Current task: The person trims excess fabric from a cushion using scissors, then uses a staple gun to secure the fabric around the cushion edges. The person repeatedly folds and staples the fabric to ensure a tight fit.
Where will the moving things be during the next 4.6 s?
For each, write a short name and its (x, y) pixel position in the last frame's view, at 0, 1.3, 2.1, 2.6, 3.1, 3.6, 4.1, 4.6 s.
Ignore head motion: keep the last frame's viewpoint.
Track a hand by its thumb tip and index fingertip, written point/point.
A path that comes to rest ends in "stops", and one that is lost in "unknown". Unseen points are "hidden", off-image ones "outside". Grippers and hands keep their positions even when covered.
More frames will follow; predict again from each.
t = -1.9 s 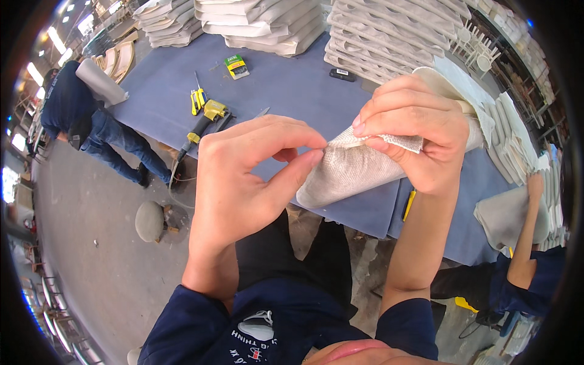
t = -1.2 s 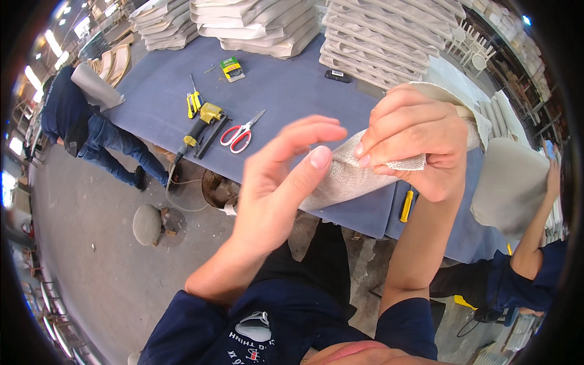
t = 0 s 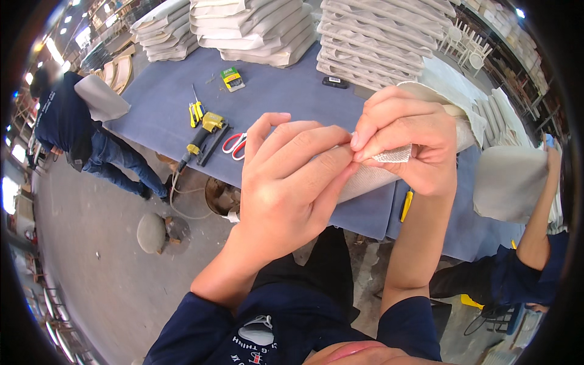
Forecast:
light grey fabric-covered cushion: (376, 175) (370, 162) (360, 172) (380, 160) (412, 230) (410, 231) (401, 220) (384, 166)
left hand: (340, 163)/(343, 150) (328, 137)/(331, 126) (341, 130)/(341, 112) (364, 189)/(362, 147) (382, 291)/(398, 241) (379, 277)/(383, 202) (372, 256)/(370, 175) (346, 180)/(339, 121)
right hand: (367, 161)/(364, 154) (355, 139)/(344, 118) (363, 168)/(371, 162) (375, 238)/(386, 223) (353, 340)/(341, 295) (362, 311)/(362, 297) (395, 254)/(351, 259) (349, 183)/(334, 180)

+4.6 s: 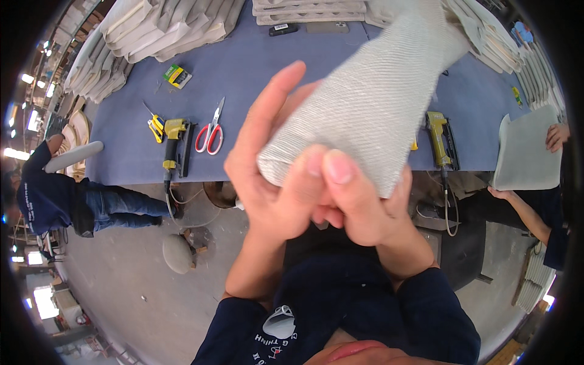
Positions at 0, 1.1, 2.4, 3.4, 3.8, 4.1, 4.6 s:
light grey fabric-covered cushion: (370, 109) (418, 169) (415, 161) (372, 114) (362, 124) (361, 108) (350, 86)
left hand: (319, 152)/(283, 70) (384, 165)/(401, 123) (358, 261)/(381, 167) (318, 192)/(271, 143) (306, 198)/(273, 146) (315, 155)/(312, 90) (292, 114)/(294, 73)
right hand: (326, 155)/(305, 156) (360, 265)/(340, 246) (373, 211)/(359, 208) (362, 182)/(347, 131) (329, 218)/(312, 164) (320, 183)/(312, 157) (307, 159)/(302, 152)

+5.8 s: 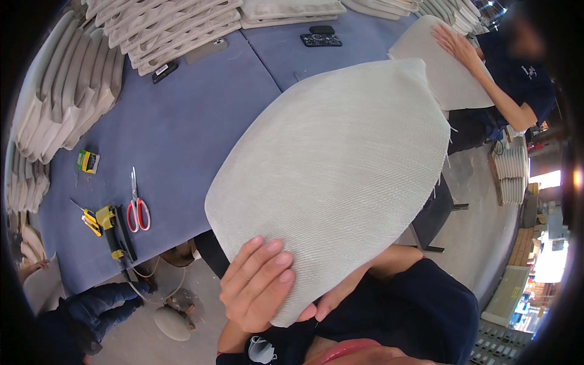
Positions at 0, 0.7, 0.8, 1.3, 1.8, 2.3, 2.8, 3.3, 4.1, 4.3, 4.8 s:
light grey fabric-covered cushion: (328, 178) (338, 167) (339, 171) (353, 166) (342, 171) (338, 168) (340, 175) (336, 178) (341, 178) (329, 190) (288, 150)
left hand: (317, 300)/(291, 269) (312, 313)/(272, 265) (318, 314)/(283, 271) (301, 321)/(268, 273) (319, 317)/(281, 279) (302, 321)/(268, 272) (315, 321)/(280, 274) (326, 316)/(287, 274) (330, 317)/(292, 273) (323, 317)/(283, 268) (282, 213)/(223, 164)
right hand: (315, 320)/(285, 305) (429, 207)/(373, 192) (457, 142)/(412, 155) (434, 135)/(427, 174) (477, 163)/(457, 144) (522, 144)/(500, 177) (488, 119)/(439, 101) (502, 122)/(415, 103) (508, 250)/(474, 260) (359, 300)/(340, 291) (336, 252)/(267, 222)

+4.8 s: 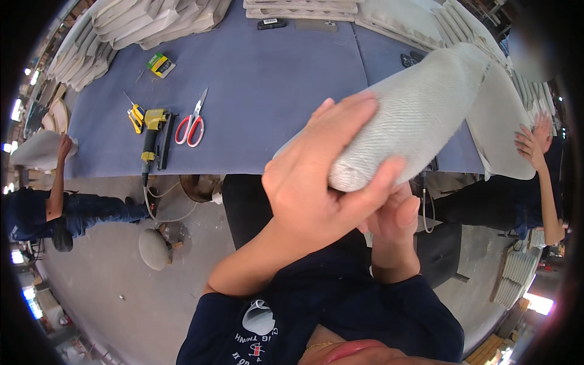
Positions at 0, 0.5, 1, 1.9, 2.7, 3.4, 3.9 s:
light grey fabric-covered cushion: (406, 119) (375, 101) (372, 106) (325, 66) (364, 81) (375, 70) (351, 47)
yellow-handled hand tool: hidden hidden hidden (393, 130) (393, 130) (386, 139) (224, 250)
left hand: (382, 160)/(359, 102) (332, 147)/(309, 88) (344, 160)/(312, 95) (293, 117)/(266, 60) (321, 211)/(318, 193) (389, 147)/(385, 136) (240, 257)/(238, 240)
right hand: (406, 211)/(347, 172) (364, 166)/(314, 171) (368, 165)/(331, 156) (303, 119)/(295, 131) (271, 137)/(274, 168) (268, 103)/(261, 160) (253, 59)/(265, 127)

